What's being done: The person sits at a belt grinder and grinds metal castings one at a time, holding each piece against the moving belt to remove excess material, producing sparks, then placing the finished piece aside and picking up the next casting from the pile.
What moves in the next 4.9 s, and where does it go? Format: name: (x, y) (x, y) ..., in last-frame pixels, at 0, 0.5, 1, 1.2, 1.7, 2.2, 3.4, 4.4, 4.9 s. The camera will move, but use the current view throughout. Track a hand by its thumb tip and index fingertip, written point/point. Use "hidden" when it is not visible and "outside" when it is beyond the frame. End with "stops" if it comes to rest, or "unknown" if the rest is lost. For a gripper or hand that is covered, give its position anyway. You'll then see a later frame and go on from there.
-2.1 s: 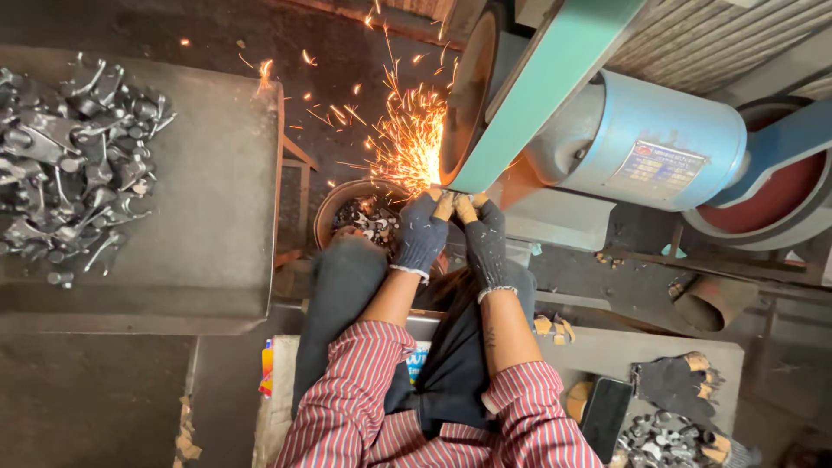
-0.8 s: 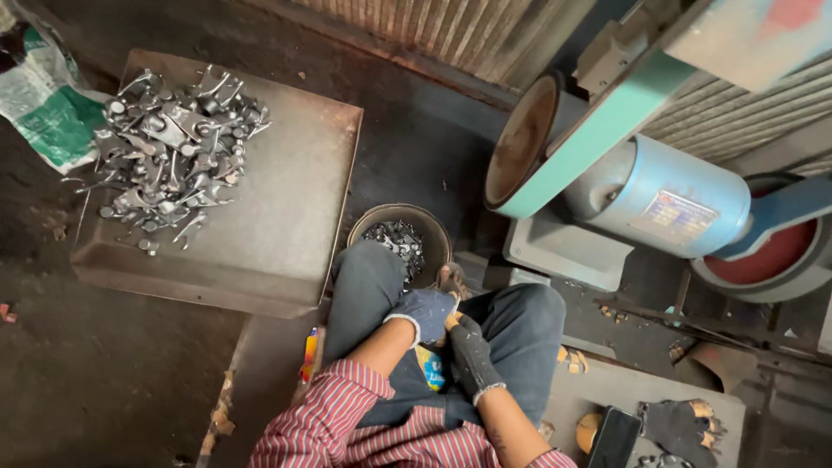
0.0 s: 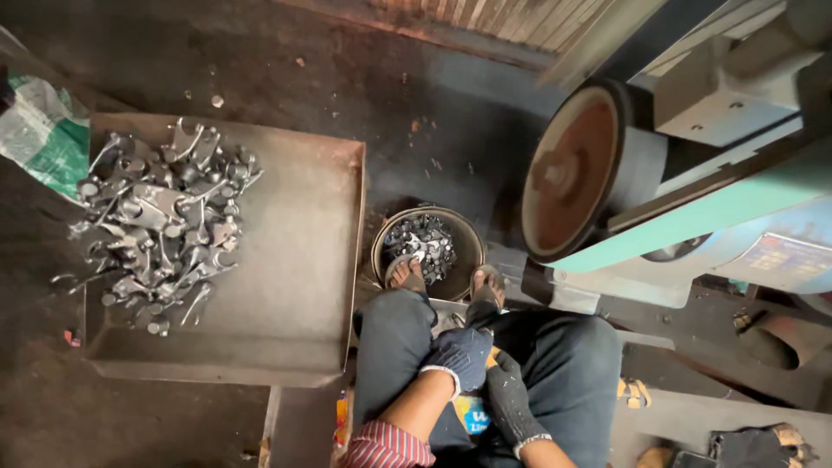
forked metal casting: hidden hidden hidden hidden (492, 311) (530, 256) (533, 326) (530, 293) (532, 241)
left hand: (484, 362)/(482, 346) (482, 364)/(484, 345) (474, 364)/(476, 339) (475, 366)/(478, 338) (482, 337)/(483, 311) (540, 263)/(549, 262) (539, 365)/(550, 321) (528, 326)/(545, 281) (532, 249)/(521, 241)
right hand: (486, 358)/(478, 349) (486, 347)/(475, 341) (482, 349)/(473, 343) (479, 340)/(467, 334) (478, 322)/(472, 320) (511, 282)/(515, 251) (535, 345)/(534, 311) (537, 294)/(525, 280) (532, 248)/(520, 246)

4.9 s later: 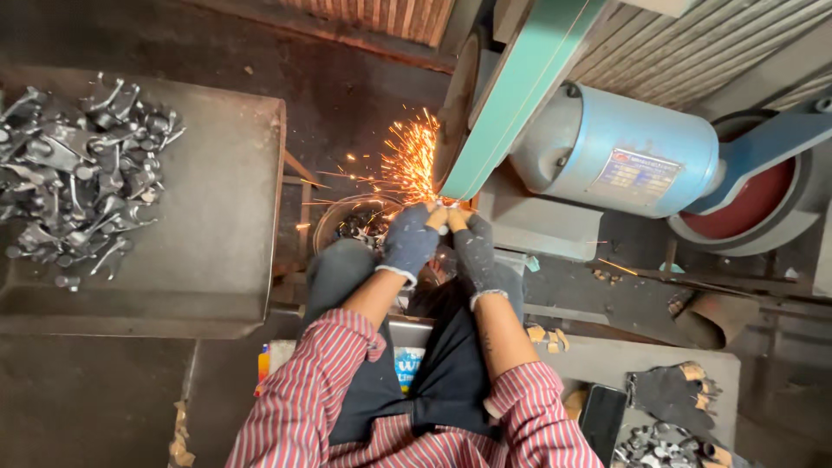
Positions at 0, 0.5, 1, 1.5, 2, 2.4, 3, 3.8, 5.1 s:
forked metal casting: (449, 204) (479, 203) hidden hidden hidden hidden hidden hidden hidden
forked metal casting: (112, 254) (108, 247) (104, 240) (425, 265) (436, 203) (462, 205) (477, 214) (449, 203) (451, 203)
left hand: (446, 208)/(440, 205) (492, 214)/(494, 213) (127, 260)/(111, 255) (412, 272)/(407, 249) (432, 209)/(427, 198) (457, 209)/(457, 207) (468, 230)/(475, 227) (443, 217)/(440, 216) (444, 208)/(443, 204)
right hand: (449, 210)/(441, 212) (493, 197)/(468, 198) (417, 258)/(421, 237) (438, 260)/(421, 255) (436, 194)/(420, 198) (469, 211)/(457, 210) (489, 224)/(488, 211) (447, 212)/(443, 217) (458, 211)/(451, 210)

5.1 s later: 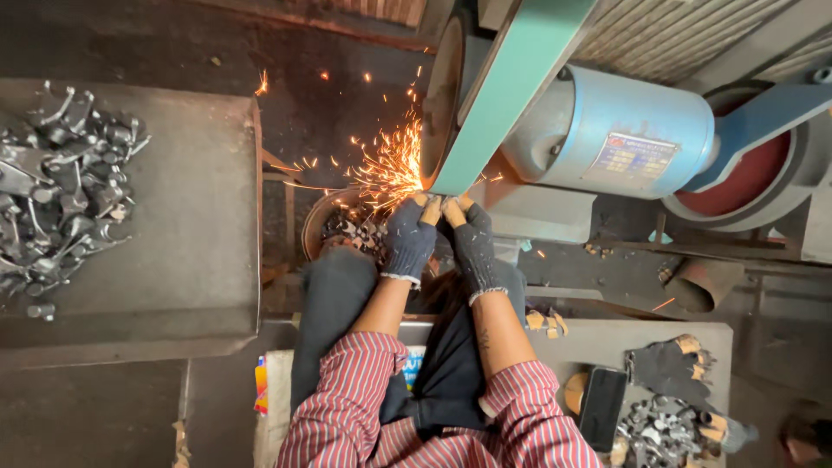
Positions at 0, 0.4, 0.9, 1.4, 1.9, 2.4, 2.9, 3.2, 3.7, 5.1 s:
forked metal casting: (442, 196) (454, 200) (450, 224) (436, 212) (432, 210) (434, 273) (432, 212) (429, 220) (435, 235) hidden
left hand: (435, 201)/(433, 196) (450, 203)/(450, 207) (446, 241)/(449, 226) (446, 217)/(455, 210) (439, 225)/(442, 209) (452, 304)/(438, 250) (425, 194)/(443, 202) (420, 217)/(438, 225) (446, 259)/(456, 220) (24, 282)/outside
right hand: (449, 202)/(442, 201) (465, 206)/(457, 202) (445, 251)/(453, 228) (436, 234)/(432, 205) (427, 216)/(418, 209) (444, 268)/(417, 259) (422, 230)/(415, 204) (427, 240)/(425, 216) (450, 239)/(432, 237) (420, 240)/(421, 226)

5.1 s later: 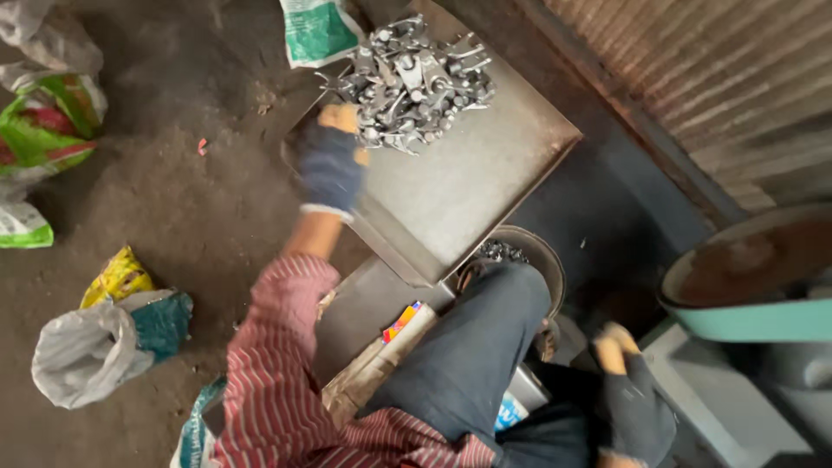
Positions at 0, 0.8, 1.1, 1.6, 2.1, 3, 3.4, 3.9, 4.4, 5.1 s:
forked metal casting: hidden (586, 376) (634, 322) (640, 309) (647, 325) (634, 310) (640, 310) (637, 309) (649, 319) (634, 345)
left hand: (358, 138)/(352, 124) (579, 394)/(583, 355) (616, 323)/(615, 314) (631, 309)/(627, 308) (645, 324)/(639, 321) (623, 316)/(619, 309) (631, 313)/(625, 301) (622, 307)/(630, 307) (646, 320)/(638, 318) (621, 351)/(627, 334)
right hand: (607, 339)/(610, 327) (607, 370)/(584, 354) (652, 329)/(619, 311) (640, 329)/(635, 318) (653, 337)/(640, 326) (637, 315)/(625, 310) (663, 324)/(635, 298) (634, 311)/(627, 306) (655, 330)/(643, 318) (618, 360)/(633, 354)

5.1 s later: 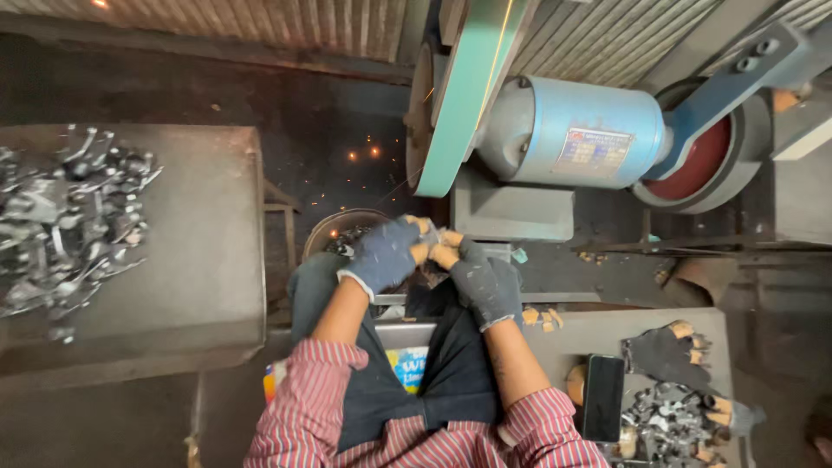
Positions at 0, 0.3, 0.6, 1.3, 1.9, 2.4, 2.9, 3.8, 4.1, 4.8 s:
forked metal casting: (435, 235) (436, 242) (419, 223) (428, 255) (421, 221) (417, 224) (432, 229) (462, 200) hidden hidden
forked metal casting: (61, 334) (61, 334) (61, 334) (61, 334) (61, 334) (61, 334) (61, 334) (61, 334) (61, 334) (412, 284)
left hand: (430, 248)/(426, 232) (436, 268)/(442, 233) (424, 225)/(433, 220) (421, 278)/(419, 232) (424, 220)/(436, 219) (420, 238)/(425, 232) (429, 241)/(430, 219) (463, 218)/(463, 205) (128, 286)/(108, 276) (417, 299)/(401, 270)
right hand: (436, 255)/(443, 240) (428, 272)/(437, 238) (421, 211)/(406, 215) (424, 279)/(417, 252) (421, 233)/(414, 216) (409, 236)/(410, 214) (433, 230)/(427, 234) (466, 196)/(454, 192) (421, 260)/(412, 245) (423, 278)/(418, 264)

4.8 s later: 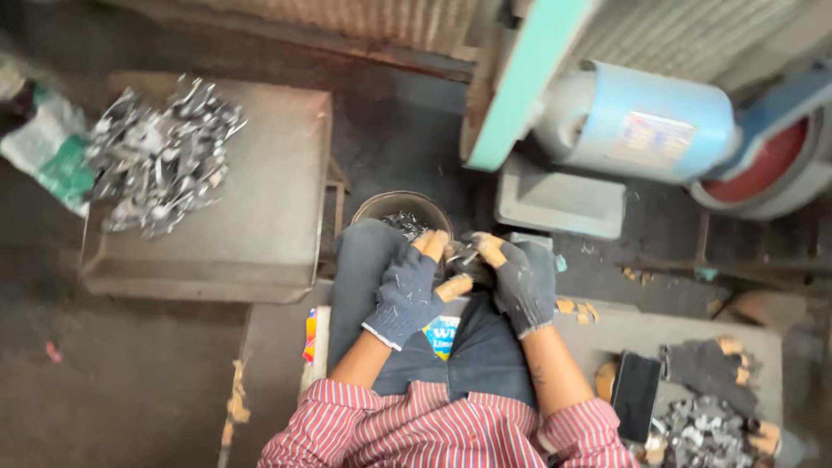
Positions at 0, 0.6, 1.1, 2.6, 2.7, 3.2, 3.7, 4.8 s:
forked metal casting: (459, 255) (448, 199) (472, 189) (470, 192) (469, 196) (468, 187) (487, 187) (475, 202)
left hand: (462, 271)/(449, 243) (450, 202)/(450, 202) (466, 192)/(467, 190) (470, 200)/(461, 195) (475, 204)/(466, 193) (462, 195)/(463, 195) (485, 194)/(485, 198) (483, 207)/(492, 200)
right hand: (469, 254)/(465, 241) (460, 192)/(444, 199) (481, 197)/(469, 199) (490, 190)/(470, 187) (486, 197)/(463, 194) (471, 195)/(465, 197) (503, 199)/(493, 200) (468, 215)/(467, 198)

